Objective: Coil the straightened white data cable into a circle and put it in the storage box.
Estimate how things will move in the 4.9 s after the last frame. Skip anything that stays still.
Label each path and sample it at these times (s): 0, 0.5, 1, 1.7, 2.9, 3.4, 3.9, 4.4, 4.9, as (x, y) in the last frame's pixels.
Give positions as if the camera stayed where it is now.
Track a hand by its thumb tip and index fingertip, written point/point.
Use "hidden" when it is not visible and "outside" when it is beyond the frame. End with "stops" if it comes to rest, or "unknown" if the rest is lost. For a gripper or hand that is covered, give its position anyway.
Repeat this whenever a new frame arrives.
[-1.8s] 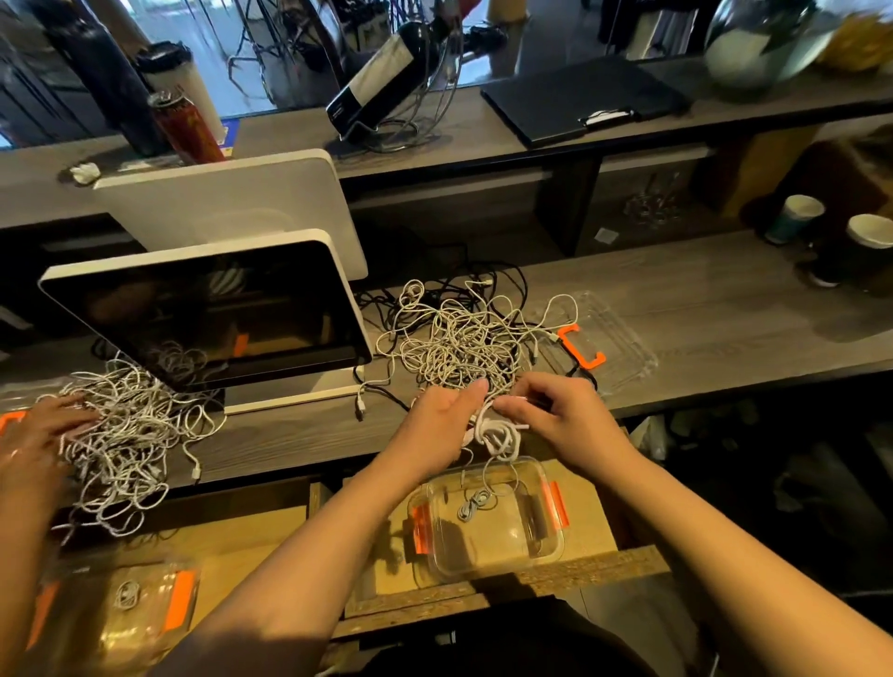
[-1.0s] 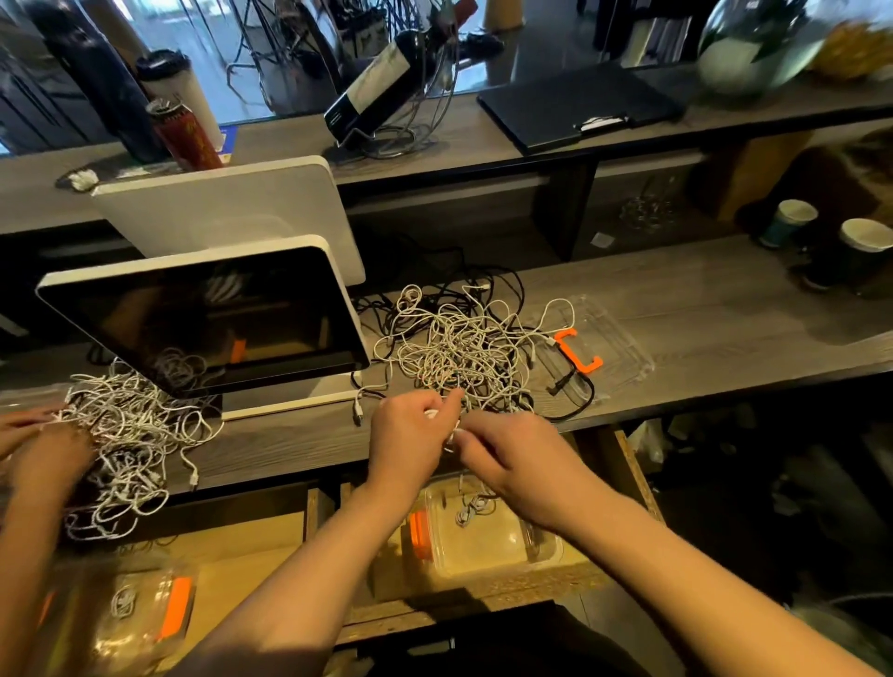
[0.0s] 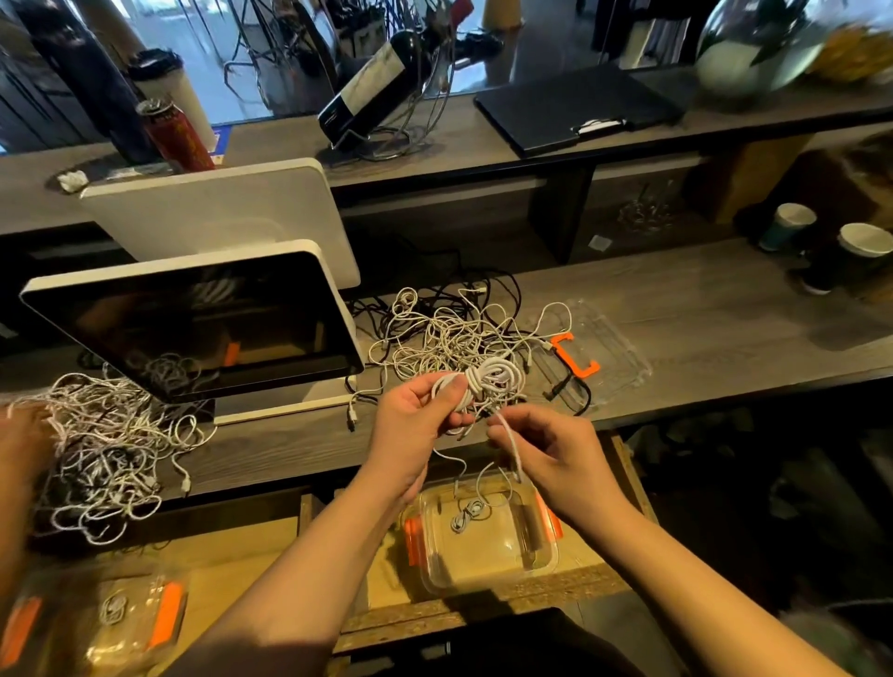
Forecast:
white data cable: (488, 382) (491, 399) (489, 413) (493, 398) (462, 382) (456, 388) (465, 385) (468, 387) (478, 390)
left hand: (464, 381)/(467, 373) (478, 399)/(488, 386) (497, 433)/(509, 429) (464, 404)/(474, 385) (455, 391)/(463, 367) (454, 390)/(460, 372) (459, 390)/(462, 372) (459, 389)/(459, 371) (460, 387)/(455, 368)
right hand: (491, 429)/(478, 414) (475, 426)/(470, 420) (491, 401)/(493, 403) (524, 393)/(517, 382) (472, 389)/(480, 365) (472, 402)/(465, 385) (472, 407)/(467, 391) (487, 419)/(464, 381) (501, 432)/(478, 395)

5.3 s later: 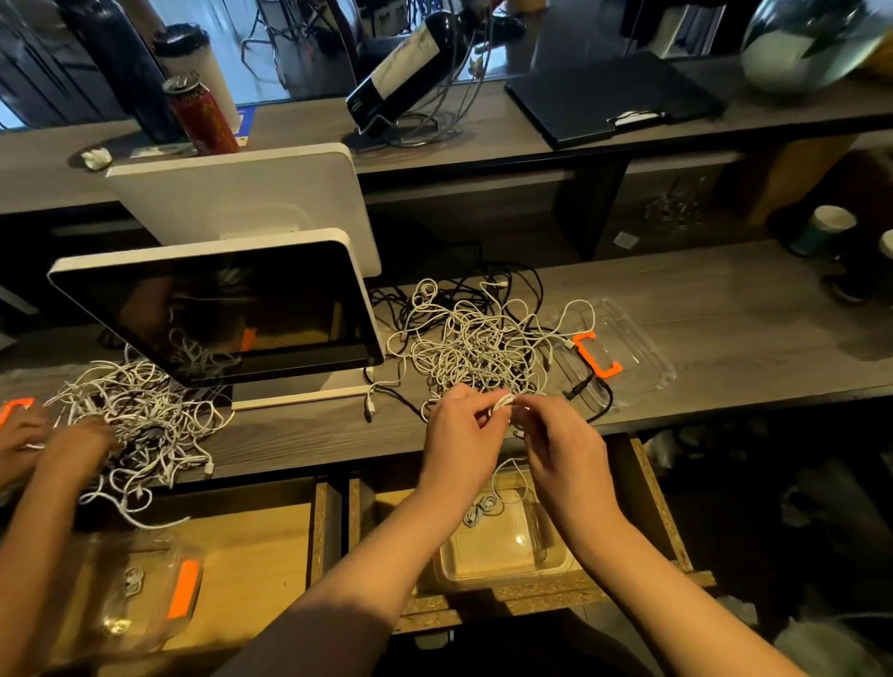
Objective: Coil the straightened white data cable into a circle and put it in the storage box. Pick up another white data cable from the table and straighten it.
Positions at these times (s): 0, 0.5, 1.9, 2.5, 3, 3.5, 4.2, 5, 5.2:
white data cable: (505, 402) (536, 414) (584, 473) (540, 490) (541, 465) (545, 460) (527, 452) (545, 453) (551, 453)
white data cable: (505, 462) (505, 462) (505, 462) (505, 462) (505, 462) (505, 462) (505, 462) (510, 480) (514, 483)
left hand: (506, 403)/(507, 380) (516, 404)/(524, 384) (495, 420)/(481, 401) (488, 441)/(492, 469) (479, 458)/(486, 482) (504, 499)/(502, 511) (483, 493)/(488, 501) (506, 493)/(503, 490) (493, 487)/(501, 483)
right hand: (524, 432)/(514, 403) (523, 432)/(519, 413) (543, 451)/(534, 439) (511, 466)/(504, 464) (504, 472)/(496, 470) (522, 498)/(520, 487) (528, 472)/(528, 478) (520, 479)/(519, 485) (527, 472)/(527, 485)

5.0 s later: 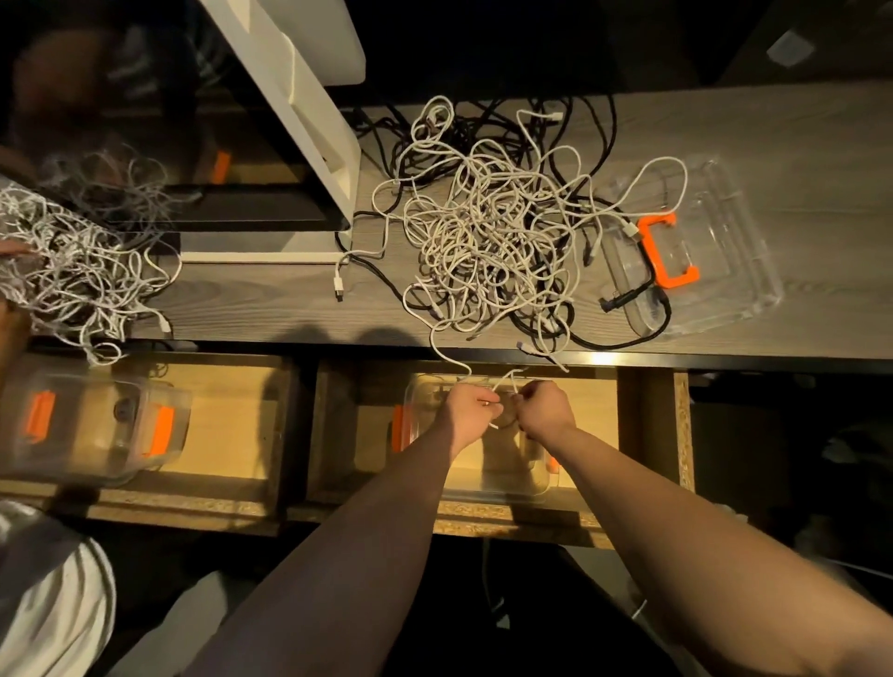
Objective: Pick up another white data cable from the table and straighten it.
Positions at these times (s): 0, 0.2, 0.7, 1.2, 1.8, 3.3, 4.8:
white data cable: (469, 437) (467, 442) (459, 459) stops
white data cable: (505, 394) (506, 403) (529, 387) (540, 333) (552, 310) (517, 332) (573, 330)
left hand: (494, 410)/(494, 403) (477, 404)/(490, 400) (493, 385)/(496, 384) (504, 335)/(493, 347) (544, 282)/(556, 329) (499, 244)/(551, 228) (624, 340)/(639, 406)
right hand: (516, 395)/(514, 400) (525, 394)/(519, 409) (571, 373)/(565, 393) (607, 322)/(606, 351) (567, 301)/(551, 349) (536, 367)/(544, 411) (612, 299)/(610, 309)

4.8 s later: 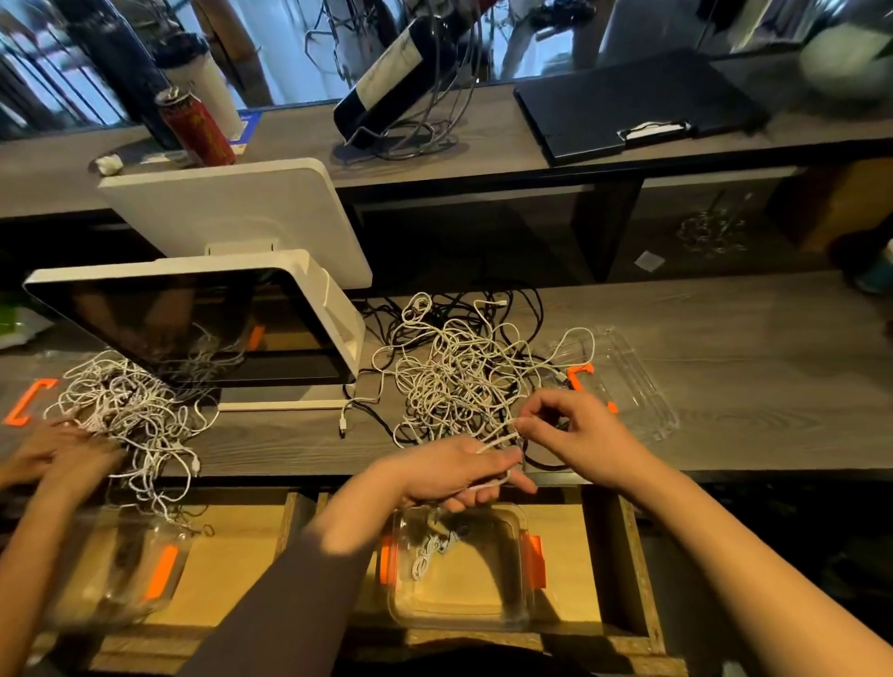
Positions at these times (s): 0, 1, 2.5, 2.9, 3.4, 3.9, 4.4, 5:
white data cable: (497, 442) (469, 399) (475, 403) (467, 418) (447, 359) (408, 330) (419, 341) (478, 429)
left hand: (523, 446)/(540, 490) (434, 362)/(471, 356) (484, 359)/(491, 389) (482, 432)/(481, 465) (425, 339)/(456, 336) (367, 306)/(405, 288) (400, 294)/(429, 295) (504, 367)/(528, 459)
right hand: (512, 421)/(516, 428) (488, 435)/(484, 442) (455, 412)/(489, 396) (490, 400)/(499, 404) (504, 375)/(526, 388) (507, 351)/(505, 359) (466, 421)/(474, 431) (483, 380)/(506, 369)

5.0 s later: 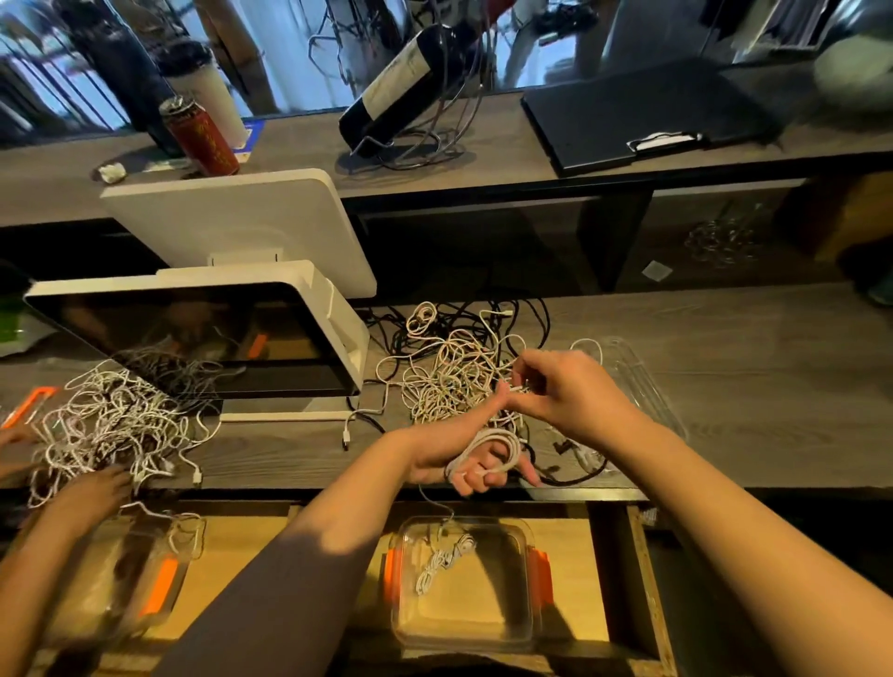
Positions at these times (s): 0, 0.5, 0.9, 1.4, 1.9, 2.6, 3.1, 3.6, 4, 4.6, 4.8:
white data cable: (487, 449) (458, 416) (405, 396) (397, 394) (415, 412) (458, 406) (469, 407) (476, 452) (477, 434) (463, 456) (488, 452)
left hand: (515, 387)/(538, 480) (454, 380)/(487, 390) (373, 365)/(415, 351) (360, 367)/(397, 353) (378, 346)/(413, 344) (429, 352)/(483, 368) (441, 374)/(463, 356) (473, 391)/(467, 438) (462, 376)/(454, 440) (457, 376)/(442, 429) (486, 401)/(480, 443)
right hand: (493, 399)/(516, 387) (512, 398)/(542, 414) (512, 420)/(534, 447) (504, 441)/(533, 472) (464, 501)/(471, 508) (477, 420)/(460, 426) (470, 419)/(456, 423) (479, 448)/(480, 455) (509, 409)/(503, 429) (477, 470)/(471, 475) (494, 425)/(483, 423)

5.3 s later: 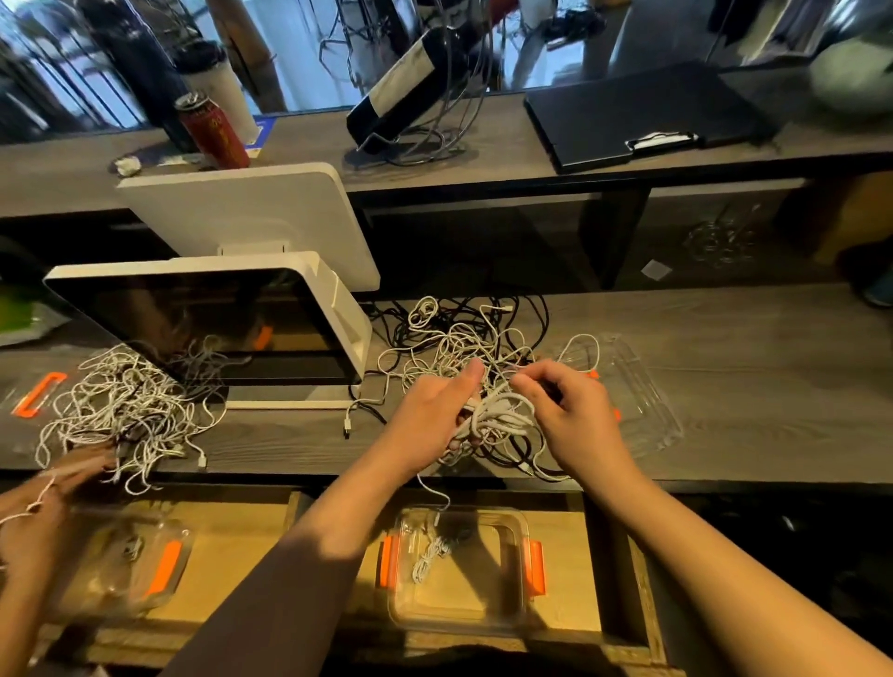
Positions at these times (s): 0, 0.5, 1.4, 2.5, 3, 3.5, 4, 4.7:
white data cable: (497, 416) (462, 381) (499, 425) (491, 418) (504, 404) (503, 400) (495, 391) (492, 417)
left hand: (481, 357)/(467, 426) (428, 337)/(426, 395) (475, 380)/(468, 446) (503, 420)/(505, 421) (511, 412)/(503, 397) (512, 408)/(498, 382) (491, 390)/(487, 388) (493, 399)/(482, 417)
right hand: (512, 375)/(507, 383) (474, 467)/(445, 408) (488, 385)/(489, 410) (505, 376)/(499, 407) (522, 376)/(518, 350) (524, 388)/(497, 382) (500, 393)/(503, 364) (504, 419)/(488, 405)

